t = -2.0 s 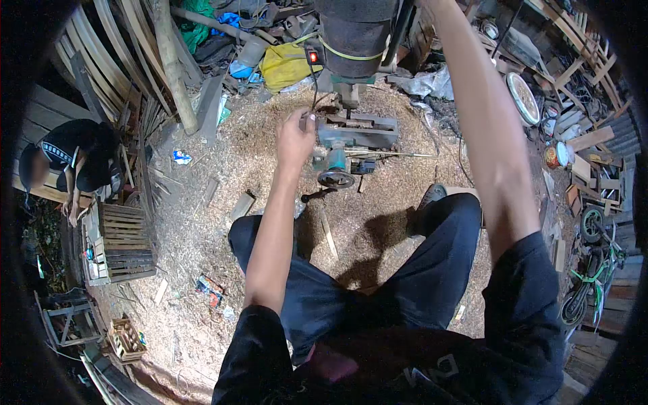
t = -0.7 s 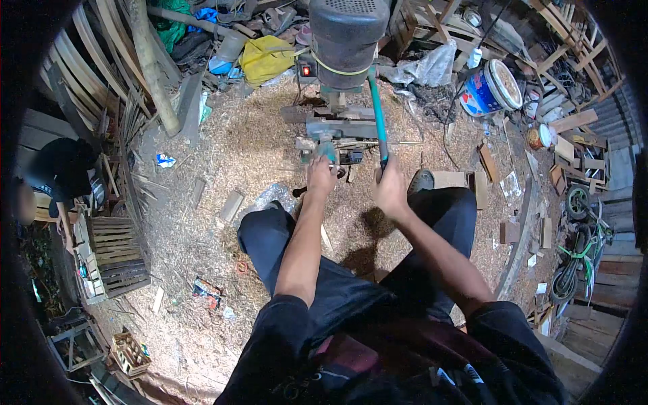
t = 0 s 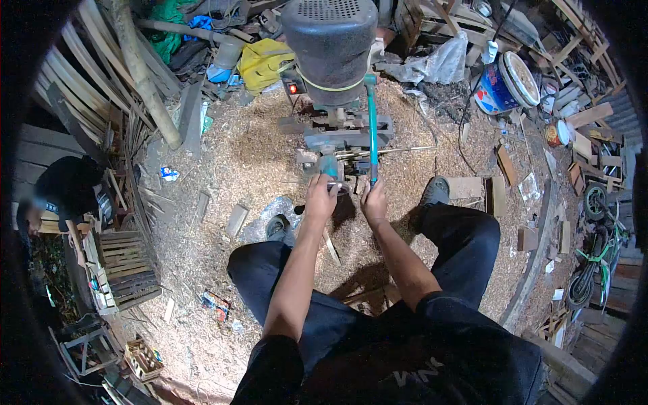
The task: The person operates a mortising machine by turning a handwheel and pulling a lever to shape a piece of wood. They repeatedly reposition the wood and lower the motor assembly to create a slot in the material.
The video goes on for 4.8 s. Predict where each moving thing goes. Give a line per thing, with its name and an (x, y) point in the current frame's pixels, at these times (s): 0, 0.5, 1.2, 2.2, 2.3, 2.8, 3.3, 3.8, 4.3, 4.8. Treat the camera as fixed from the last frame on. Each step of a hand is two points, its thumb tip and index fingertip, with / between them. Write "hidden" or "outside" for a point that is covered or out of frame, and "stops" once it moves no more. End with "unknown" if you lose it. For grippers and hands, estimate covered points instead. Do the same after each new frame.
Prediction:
teal feed lever with black grip: (373, 132) (400, 100) (388, 6) hidden hidden (415, 107) (396, 112) (381, 135) (375, 138) (376, 137)
gray motor assembly: (331, 51) (330, 36) (331, 21) (331, 21) (331, 21) (330, 33) (332, 33) (338, 45) (338, 58) (332, 45)
left hand: (337, 186)/(331, 180) (335, 193)/(329, 177) (306, 211)/(301, 205) unknown
right hand: (368, 184)/(378, 171) (431, 142)/(422, 129) (361, 161)/(362, 156) unknown

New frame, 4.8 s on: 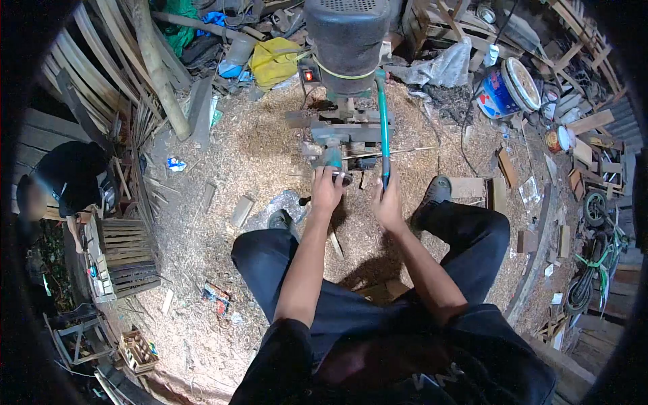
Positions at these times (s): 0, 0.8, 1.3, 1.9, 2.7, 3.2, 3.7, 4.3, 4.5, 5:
teal feed lever with black grip: (384, 130) (396, 13) (396, 13) (396, 13) (414, 8) (420, 102) (399, 116) (382, 127) (380, 130) (388, 131)
gray motor assembly: (346, 43) (348, 26) (348, 26) (348, 26) (360, 10) (359, 27) (347, 35) (347, 48) (346, 55) (345, 40)
left hand: (341, 177)/(334, 171) (319, 203)/(305, 189) (330, 215)/(309, 199) (304, 136)/(294, 124) (367, 17)/outside (343, 152)/(333, 133) (333, 179)/(331, 171) (336, 178)/(333, 170) stops
right hand: (380, 178)/(387, 167) (371, 138)/(374, 137) (342, 178)/(343, 173) (394, 51)/(396, 58) outside (427, 89)/(417, 108) (402, 162)/(409, 155) (377, 179)/(391, 167) (373, 178)/(384, 169) (384, 180)/(390, 165)

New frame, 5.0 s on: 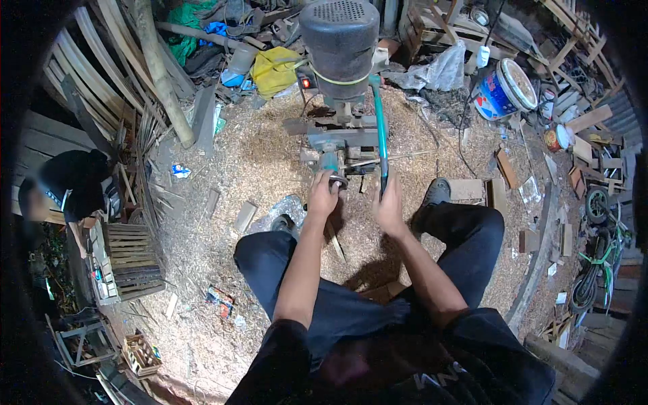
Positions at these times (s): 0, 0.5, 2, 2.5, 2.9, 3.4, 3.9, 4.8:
teal feed lever with black grip: (382, 134) (390, 31) (388, 21) (390, 13) (411, 96) (391, 91) (386, 122) (377, 134)
gray motor assembly: (339, 49) (339, 35) (344, 33) (344, 25) (340, 35) (340, 38) (342, 45) (344, 62)
left hand: (337, 185)/(331, 173) (327, 201)/(311, 179) (301, 137)/(295, 129) (358, 29)/outside (342, 123)/(325, 93) (332, 176)/(326, 162) (330, 182)/(327, 174) (330, 181)/(329, 172)
right hand: (380, 181)/(386, 167) (408, 7)/(411, 1) (385, 77)/(388, 84) outside (433, 69)/(411, 87) (398, 95)/(410, 98) (390, 164)/(398, 163) (371, 176)/(380, 169)

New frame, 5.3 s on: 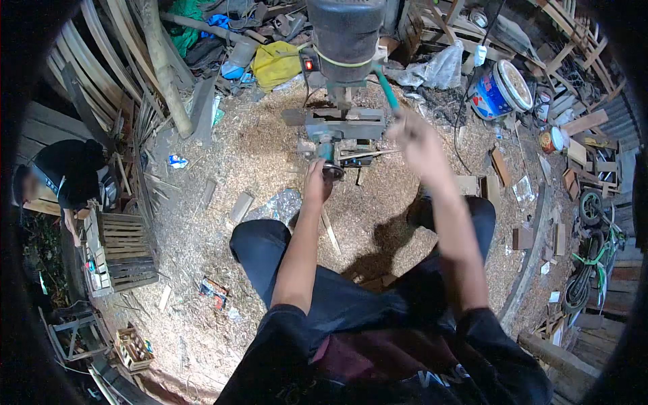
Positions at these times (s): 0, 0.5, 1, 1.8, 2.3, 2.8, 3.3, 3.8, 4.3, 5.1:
teal feed lever with black grip: (389, 94) (383, 22) (383, 22) (383, 22) outside (445, 46) (402, 85) (385, 115) (377, 126) (386, 109)
gray motor assembly: (345, 36) (348, 32) (348, 32) (348, 32) (356, 13) (356, 23) (347, 29) (347, 41) (349, 54) (346, 37)
left hand: (329, 173)/(324, 159) (314, 202)/(303, 189) (332, 210)/(321, 197) (291, 152)/(289, 143) outside (359, 20)/outside (326, 153)/(323, 148) (330, 170)/(327, 163) (328, 170)/(327, 163) (328, 178)/(322, 159)
right hand: (397, 133)/(392, 127) (346, 141)/(349, 132) (334, 171)/(328, 160) (362, 121)/(365, 132) outside (448, 2)/(416, 20) (389, 91)/(406, 99) (388, 158)/(397, 154) (373, 173)/(382, 167) (390, 150)/(396, 143)

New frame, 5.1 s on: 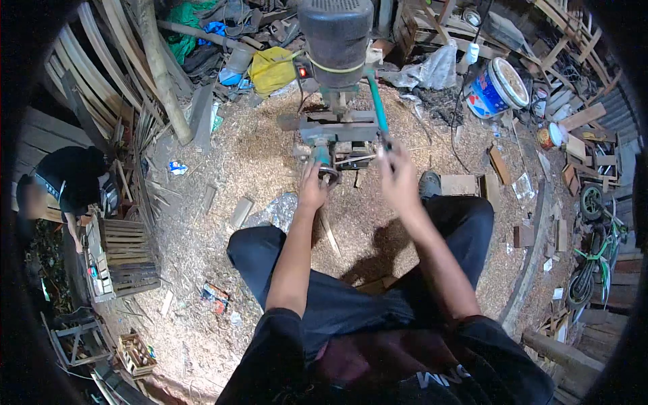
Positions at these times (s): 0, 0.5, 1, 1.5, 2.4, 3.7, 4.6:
teal feed lever with black grip: (379, 109) (377, 31) stops
round metal handwheel: (324, 174) (320, 175) (317, 175) (316, 175) (325, 174) (341, 174) (341, 174)
metal crank lever with black knob: hidden (316, 197) (314, 203) (312, 207) (310, 195) (358, 188) (339, 191)
left hand: (325, 180)/(319, 162) (305, 195)/(298, 188) (308, 204)/(307, 205) (309, 206)/(310, 209) (305, 190)/(303, 199) (330, 181)/(331, 182) (315, 166)/(323, 169)
right hand: (382, 149)/(388, 142) (364, 84)/(369, 79) (321, 172)/(322, 164) (320, 170)/(322, 166) (330, 170)/(329, 162) (363, 191)/(370, 194) (333, 193)/(340, 192)

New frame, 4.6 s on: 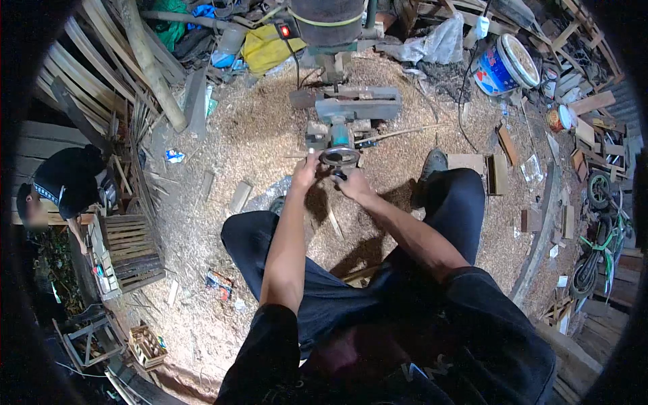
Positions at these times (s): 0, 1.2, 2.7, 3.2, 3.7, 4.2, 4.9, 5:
left hand: (312, 149)/(321, 151) (298, 70)/(284, 42) (334, 141)/(332, 132) (325, 145)/(325, 143) (325, 146)/(328, 148) (316, 148)/(322, 147) (317, 140)/(325, 142) (316, 140)/(323, 142)
right hand: (332, 177)/(340, 175) (369, 95)/(370, 87) (375, 137)/(371, 142) (369, 135)/(367, 139) (346, 142)/(349, 151) (348, 135)/(350, 133) (383, 166)/(389, 169) (387, 144)/(394, 146)

